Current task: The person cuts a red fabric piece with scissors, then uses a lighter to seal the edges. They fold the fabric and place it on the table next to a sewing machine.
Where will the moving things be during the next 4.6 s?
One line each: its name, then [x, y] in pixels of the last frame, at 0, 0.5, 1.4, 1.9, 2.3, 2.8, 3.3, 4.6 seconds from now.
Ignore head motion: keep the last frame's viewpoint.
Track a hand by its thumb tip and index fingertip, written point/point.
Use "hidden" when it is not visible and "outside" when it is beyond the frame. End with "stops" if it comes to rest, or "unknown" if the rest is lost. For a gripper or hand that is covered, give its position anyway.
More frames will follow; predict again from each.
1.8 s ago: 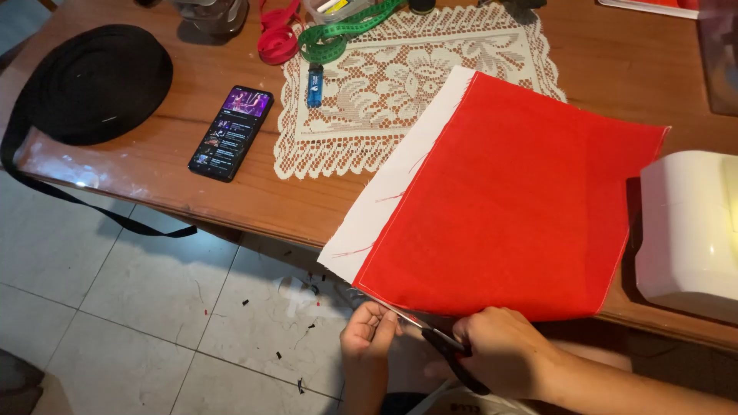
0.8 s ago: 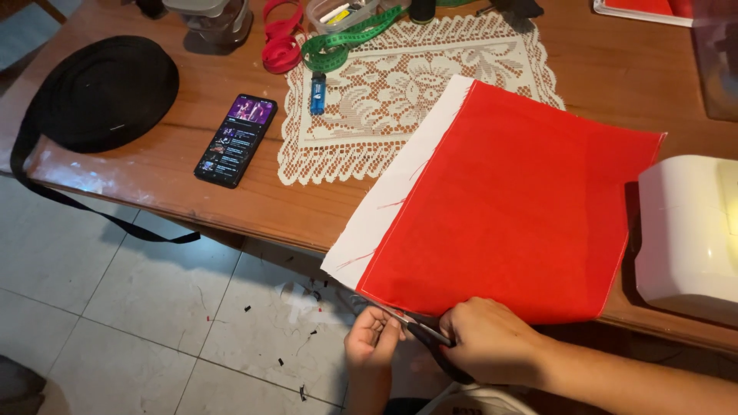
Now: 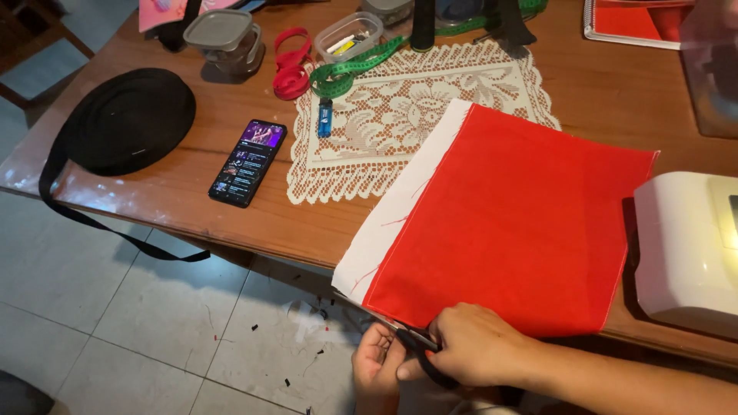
red fabric panel: [510, 228] [509, 227] [513, 223] [504, 226] [482, 220] [469, 196] [476, 199] [481, 204]
scissors with black and red handles: [401, 331] [395, 328] [381, 322] [488, 179] [431, 137] [511, 225] [563, 410] [519, 399]
white fabric strip: [400, 205] [399, 205] [401, 199] [398, 203] [389, 244] [386, 242] [401, 248] [407, 258]
left hand: [403, 334]/[405, 336] [406, 334]/[406, 338] [407, 355]/[412, 333] [341, 294]/[347, 283] [423, 337]/[419, 319] [427, 311]/[438, 301] [463, 323]/[470, 313] [471, 335]/[474, 323]
right hand: [400, 375]/[452, 366] [396, 368]/[443, 363] [384, 362]/[425, 352] [485, 215]/[535, 204] [428, 167]/[470, 153] [483, 263]/[515, 268] outside outside

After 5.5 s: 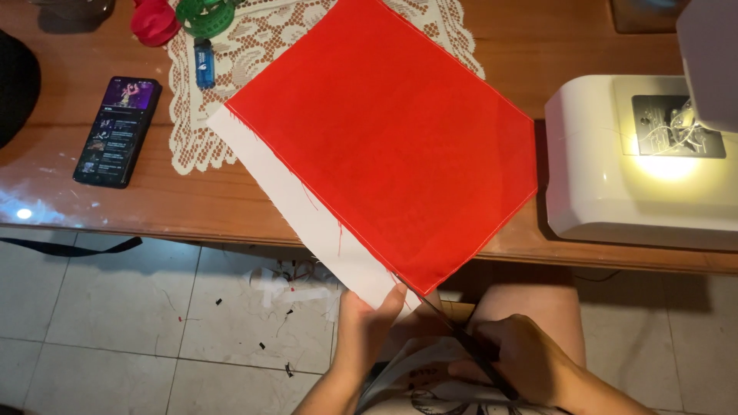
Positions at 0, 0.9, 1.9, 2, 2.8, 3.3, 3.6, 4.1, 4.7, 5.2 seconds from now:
red fabric panel: [385, 141] [387, 149] [388, 155] [390, 156] [392, 160] [391, 163] [391, 165] [394, 166] [397, 169] [403, 172]
scissors with black and red handles: [457, 332] [450, 328] [443, 323] [440, 320] [440, 321] [434, 318] [432, 315] [436, 317] [429, 312] [426, 307]
white fabric strip: [307, 214] [309, 226] [311, 238] [312, 239] [313, 247] [313, 251] [316, 253] [319, 255] [322, 258] [331, 265]
left hand: [401, 285]/[405, 273] [407, 300]/[374, 328] [398, 298]/[371, 323] [401, 299]/[375, 323] [407, 307]/[382, 335] [414, 310]/[413, 328] [417, 312]/[421, 321] [392, 293]/[383, 308] [405, 299]/[379, 334] [410, 308]/[393, 330]
right hand: [451, 371]/[477, 364] [444, 367]/[473, 361] [440, 368]/[481, 361] [439, 369]/[474, 359] [437, 359]/[483, 353] [435, 361]/[475, 350] [434, 357]/[475, 345] [433, 360]/[469, 351] [431, 359]/[471, 346] [427, 353]/[475, 337]

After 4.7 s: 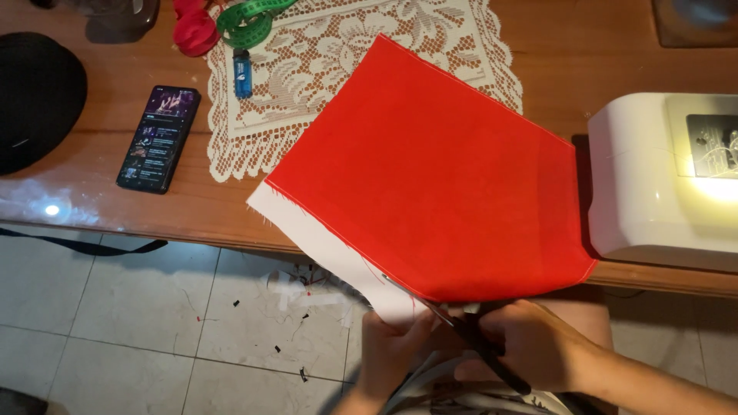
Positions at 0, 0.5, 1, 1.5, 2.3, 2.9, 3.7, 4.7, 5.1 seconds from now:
red fabric panel: [429, 180] [433, 182] [431, 183] [435, 183] [438, 187] [436, 191] [442, 193] stops
scissors with black and red handles: [459, 325] [456, 320] [455, 317] [457, 315] [450, 307] [439, 306] [441, 310] [429, 304] [425, 303]
white fabric strip: [352, 267] [359, 274] [363, 279] [372, 283] [378, 287] [378, 292] [366, 290] [371, 295] [376, 297]
left hand: [435, 311]/[408, 346] [438, 321]/[421, 342] [445, 324]/[423, 351] [455, 323]/[441, 338] [464, 324]/[452, 332] [465, 326]/[460, 324] [396, 295]/[400, 293] [409, 303]/[403, 327] [418, 306]/[401, 331]
right hand: [461, 374]/[502, 362] [457, 367]/[508, 353] [455, 361]/[507, 351] [454, 357]/[508, 354] [449, 352]/[509, 343] [439, 359]/[495, 343] [440, 361]/[495, 339] [429, 346]/[486, 333] [423, 349]/[483, 333]

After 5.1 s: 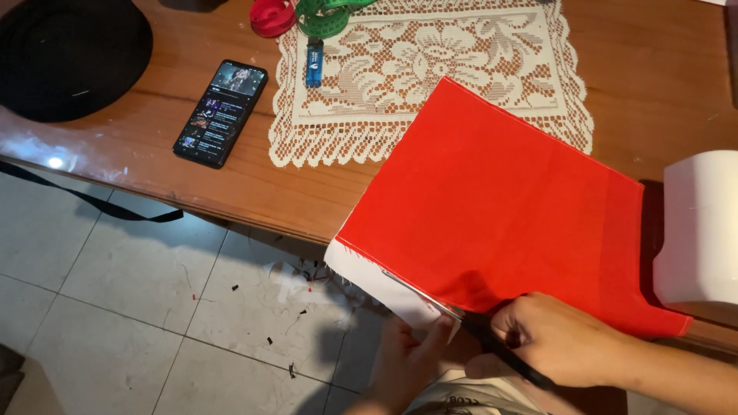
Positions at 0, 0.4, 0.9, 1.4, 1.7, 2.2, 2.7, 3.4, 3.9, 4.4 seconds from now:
red fabric panel: [498, 217] [499, 215] [501, 217] [500, 218] [502, 218] [504, 220] [502, 219] [499, 218] [501, 219] [490, 180]
scissors with black and red handles: [468, 320] [460, 316] [447, 311] [436, 306] [426, 302] [415, 294] [402, 289] [395, 279] [469, 197] [445, 124]
white fabric strip: [408, 305] [408, 304] [405, 304] [402, 301] [403, 300] [399, 297] [390, 292] [382, 295] [290, 323] hidden
left hand: [450, 321]/[429, 344] [450, 322]/[424, 354] [457, 319]/[410, 359] [465, 327]/[471, 329] [453, 329]/[457, 338] [459, 333]/[447, 344] [459, 324]/[476, 337] [460, 326]/[446, 343] [240, 314]/[248, 320] [370, 284]/[370, 261]
right hand: [461, 367]/[527, 360] [456, 366]/[513, 364] [441, 360]/[500, 357] [437, 351]/[495, 350] [430, 344]/[490, 344] [409, 339]/[475, 340] [411, 331]/[465, 331] [401, 318]/[449, 311] [471, 231]/[516, 211] [435, 179]/[481, 134]

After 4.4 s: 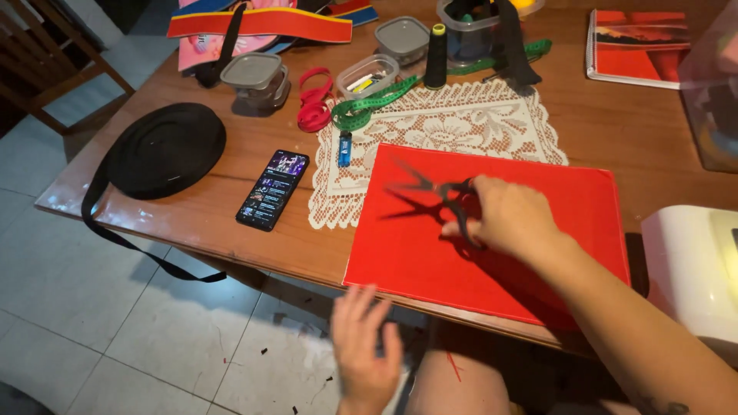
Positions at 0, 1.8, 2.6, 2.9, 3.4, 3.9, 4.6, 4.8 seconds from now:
scissors with black and red handles: [443, 190] [522, 123] stops
blue lighter: [345, 149] [330, 266] [471, 372] [622, 391] [483, 362] [390, 342] [566, 288] [568, 288]
left hand: [388, 324]/[388, 303] [326, 270]/[337, 271] [448, 395]/[435, 374] [387, 324]/[377, 279] [356, 331]/[343, 268] [336, 201]/[339, 187] [366, 242]/[367, 215] [368, 242]/[367, 216]
right hand: [442, 234]/[478, 196] [452, 371]/[442, 373] [470, 385]/[442, 348] [591, 382]/[587, 368] [592, 414]/[581, 400] [385, 343]/[370, 340] [555, 294]/[568, 295] [556, 295]/[562, 292]

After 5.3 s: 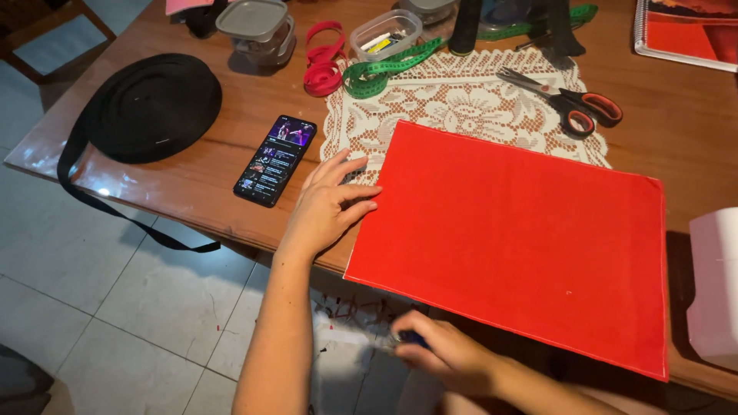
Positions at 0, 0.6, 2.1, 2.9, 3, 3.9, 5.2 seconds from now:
blue lighter: [408, 338] [361, 309] [360, 313] [367, 318] [367, 319] [381, 324] [399, 331]
left hand: [374, 203]/[381, 191] [373, 199]/[373, 176] [357, 189]/[359, 173] [348, 188]/[351, 174] [347, 188]/[350, 174] [344, 188]/[345, 174] [343, 195]/[341, 174]
right hand: [399, 349]/[395, 341] [352, 284]/[350, 317] [360, 295]/[350, 314] [367, 300]/[358, 319] [368, 301]/[359, 319] [381, 303]/[371, 325] [400, 313]/[391, 333]

